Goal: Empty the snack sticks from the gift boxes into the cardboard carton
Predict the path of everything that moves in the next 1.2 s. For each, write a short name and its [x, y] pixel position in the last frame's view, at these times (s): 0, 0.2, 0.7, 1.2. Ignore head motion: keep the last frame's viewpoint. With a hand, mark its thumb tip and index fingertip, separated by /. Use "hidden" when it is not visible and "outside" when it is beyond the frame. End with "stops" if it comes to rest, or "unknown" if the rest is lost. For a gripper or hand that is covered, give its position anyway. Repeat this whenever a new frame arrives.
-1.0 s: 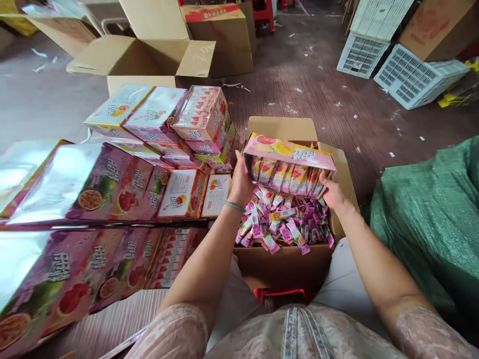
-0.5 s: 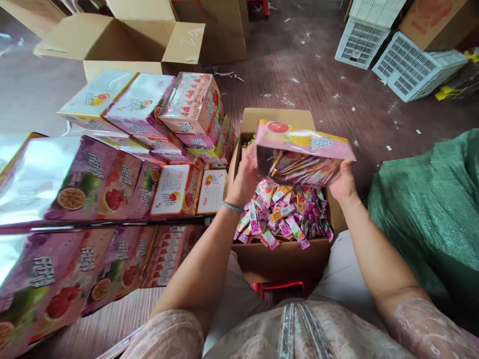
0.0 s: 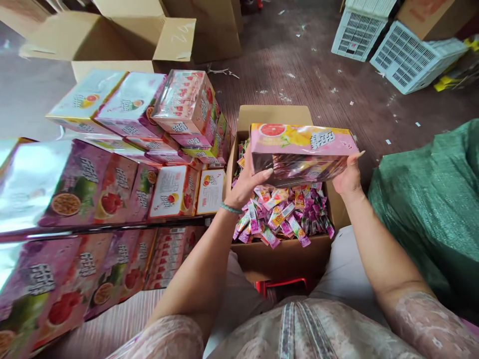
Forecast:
pink and yellow grapefruit gift box: [303, 153] [296, 153] [276, 123] hidden
right hand: [351, 154]/[329, 140] [359, 151]/[330, 138] [353, 146]/[326, 135] [276, 209]/[271, 183]

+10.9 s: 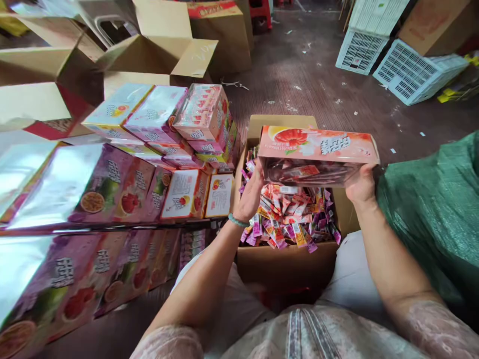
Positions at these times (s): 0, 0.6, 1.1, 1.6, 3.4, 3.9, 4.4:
peach and red fruit gift box: [318, 157] [297, 143] [228, 113] [209, 132] hidden hidden [235, 131]
single red snack stick: hidden hidden hidden hidden [355, 185] [360, 174] hidden
left hand: [250, 164]/[257, 152] [255, 148]/[253, 140] [198, 154]/[224, 147] [181, 161]/[207, 155] unknown
right hand: [364, 164]/[340, 142] [364, 155]/[340, 144] [287, 193]/[287, 174] [292, 165]/[298, 153] [348, 187]/[350, 188] [361, 170]/[358, 178] [296, 173]/[303, 167]

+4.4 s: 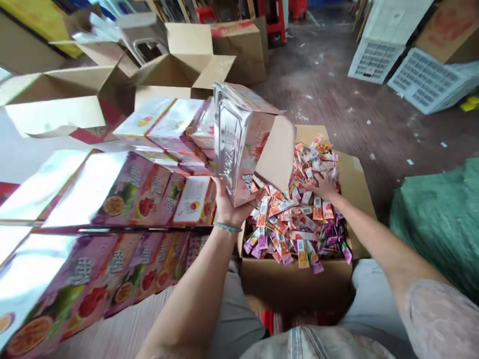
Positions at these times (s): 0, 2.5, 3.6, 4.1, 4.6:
peach and red fruit gift box: [247, 143] [233, 143] [184, 146] [195, 144] [207, 142]
left hand: [214, 173]/[238, 166] [185, 171]/[220, 164] [155, 172]/[188, 165] [161, 173]/[194, 158] [175, 168]/[203, 157]
right hand: [305, 184]/[312, 178] [277, 243]/[268, 232] [255, 216]/[254, 202] [268, 231]/[265, 215] [295, 204]/[300, 191]

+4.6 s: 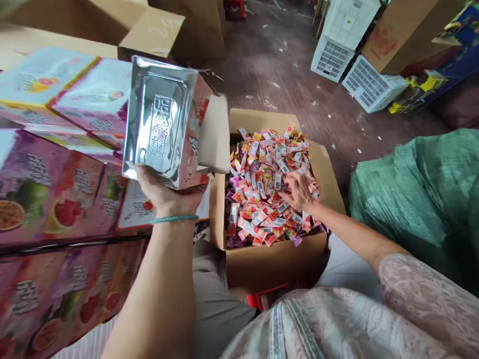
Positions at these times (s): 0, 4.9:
right hand: [276, 190]/[279, 178] [368, 253]/[375, 232]

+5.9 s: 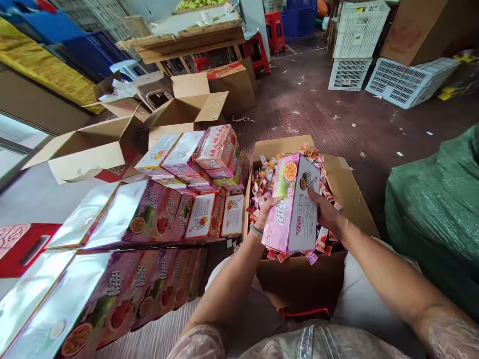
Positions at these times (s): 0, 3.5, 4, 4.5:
purple passion fruit gift box: [293, 203] [299, 170] [297, 156] [298, 156]
right hand: [308, 188]/[298, 190] [334, 189]/[340, 152] [341, 175]/[322, 163] [355, 165]/[324, 157]

